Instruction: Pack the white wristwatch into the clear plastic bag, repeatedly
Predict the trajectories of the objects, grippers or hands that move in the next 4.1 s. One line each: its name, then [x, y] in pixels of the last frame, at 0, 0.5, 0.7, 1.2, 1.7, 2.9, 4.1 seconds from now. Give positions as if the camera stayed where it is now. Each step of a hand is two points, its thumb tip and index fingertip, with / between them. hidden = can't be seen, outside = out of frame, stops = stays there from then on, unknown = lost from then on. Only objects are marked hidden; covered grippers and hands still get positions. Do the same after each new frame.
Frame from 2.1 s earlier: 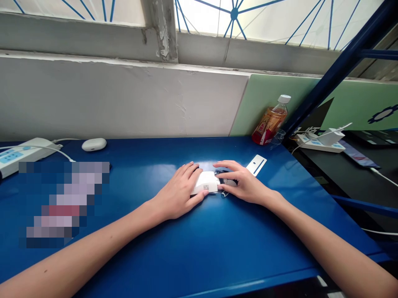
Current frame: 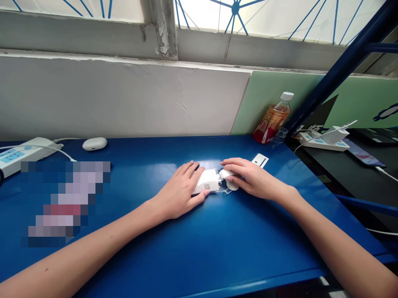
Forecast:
white wristwatch: [229, 174] [239, 155] [249, 156] [250, 152] [255, 151] [221, 160] [221, 163]
clear plastic bag with white insert: [208, 181] [207, 183] [208, 184] [208, 183] [212, 186] [198, 181] [198, 181]
left hand: [208, 192]/[206, 171] [207, 192]/[205, 171] [207, 194]/[205, 172] [206, 195]/[204, 171] [211, 200]/[207, 170] [225, 182]/[233, 193] [227, 183]/[231, 200]
right hand: [229, 178]/[221, 174] [243, 156]/[233, 155] [239, 156]/[238, 151] [249, 144]/[235, 148] [257, 141]/[243, 136] [225, 149]/[209, 152] [228, 149]/[204, 157]

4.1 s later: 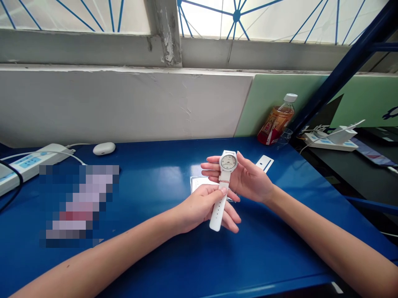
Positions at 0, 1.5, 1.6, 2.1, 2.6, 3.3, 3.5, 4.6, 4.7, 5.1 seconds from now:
white wristwatch: [228, 166] [229, 165] [229, 165] [229, 165] [225, 160] [229, 157] [228, 158] [242, 150] [234, 160] [222, 170]
left hand: [233, 185]/[238, 202] [232, 187]/[242, 201] [233, 188]/[241, 200] [234, 189]/[243, 201] [228, 183]/[238, 193] [226, 181]/[239, 192] [229, 183]/[241, 194] [238, 186]/[241, 189] [240, 187]/[239, 185] [241, 191]/[238, 183]
right hand: [234, 151]/[211, 160] [234, 151]/[213, 155] [234, 152]/[213, 156] [235, 149]/[211, 153] [231, 150]/[211, 153] [240, 144]/[216, 150] [240, 143]/[215, 153] [248, 140]/[231, 144] [237, 152]/[225, 155] [227, 166]/[218, 167]

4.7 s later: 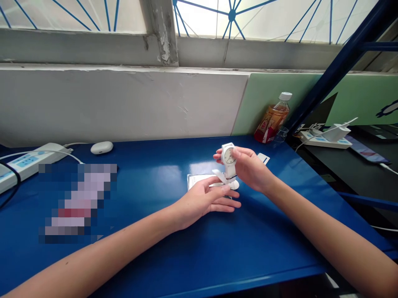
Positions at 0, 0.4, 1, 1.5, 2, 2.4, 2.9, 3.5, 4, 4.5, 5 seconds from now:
white wristwatch: [229, 157] [217, 167] [223, 169] [223, 171] [223, 169] [224, 170] [218, 161] [215, 167] [221, 176] [233, 165] [234, 168]
clear plastic bag with white insert: [201, 180] [201, 180] [201, 180] [201, 180] [201, 180] [201, 180] [201, 180] [201, 180] [201, 180] [214, 186] [211, 180]
left hand: [234, 184]/[234, 182] [235, 187]/[233, 180] [235, 191]/[230, 192] [234, 183]/[235, 191] [232, 183]/[234, 194] [230, 182]/[231, 194] [226, 176]/[229, 182] [208, 175]/[214, 171] [210, 184]/[219, 174] [220, 201]/[217, 171] [215, 189]/[214, 171]
right hand: [232, 149]/[220, 153] [222, 163]/[213, 164] [231, 155]/[216, 149] [236, 151]/[215, 149] [235, 144]/[210, 151] [241, 140]/[209, 158] [235, 146]/[216, 146] [228, 175]/[221, 154] [227, 177]/[218, 169] [239, 163]/[232, 159] [238, 165]/[232, 163]

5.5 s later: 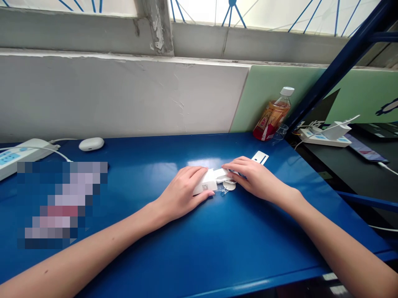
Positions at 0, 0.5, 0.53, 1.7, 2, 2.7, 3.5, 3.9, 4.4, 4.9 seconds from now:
right hand: [229, 175]/[221, 171] [233, 181]/[221, 173] [233, 181]/[221, 174] [224, 185]/[222, 182] [230, 177]/[223, 171] [224, 188]/[214, 163] [226, 180]/[218, 170] [228, 175]/[226, 178] [226, 176]/[223, 177] [220, 181]/[216, 180]

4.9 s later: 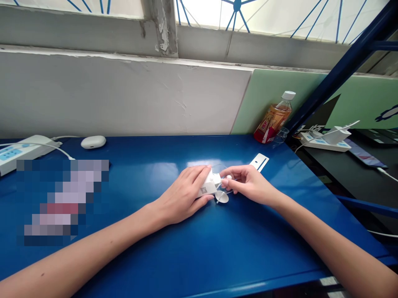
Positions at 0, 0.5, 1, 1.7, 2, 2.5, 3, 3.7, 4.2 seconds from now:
white wristwatch: hidden hidden hidden hidden hidden hidden hidden [223, 178] [215, 179]
clear plastic bag with white insert: [209, 184] [209, 185] [208, 184] [209, 184] [208, 184] [207, 183] [212, 191] [222, 185] [217, 189]
left hand: [211, 196]/[215, 167] [214, 200]/[216, 172] [211, 197]/[211, 172] [212, 197]/[211, 173] [211, 197]/[211, 173] [212, 194]/[203, 173] [216, 208]/[218, 176] [207, 189]/[204, 158] [216, 212]/[212, 170]
right hand: [221, 182]/[217, 181] [221, 181]/[216, 181] [216, 197]/[210, 174] [222, 190]/[210, 178] [215, 197]/[209, 178] [222, 183]/[212, 178] [227, 181]/[217, 179] [229, 166]/[229, 172] [225, 177]/[220, 164]

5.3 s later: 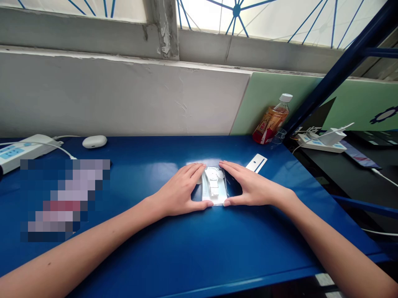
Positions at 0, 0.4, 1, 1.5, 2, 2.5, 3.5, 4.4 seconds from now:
left hand: [212, 206]/[210, 168] [211, 204]/[209, 167] [210, 201]/[207, 165] [210, 196]/[208, 172] [210, 199]/[209, 170] [201, 196]/[209, 170] [210, 203]/[210, 172] [209, 200]/[209, 172]
right hand: [226, 206]/[218, 165] [225, 206]/[218, 163] [224, 202]/[217, 165] [227, 178]/[223, 170] [224, 188]/[217, 166] [225, 191]/[217, 165] stops

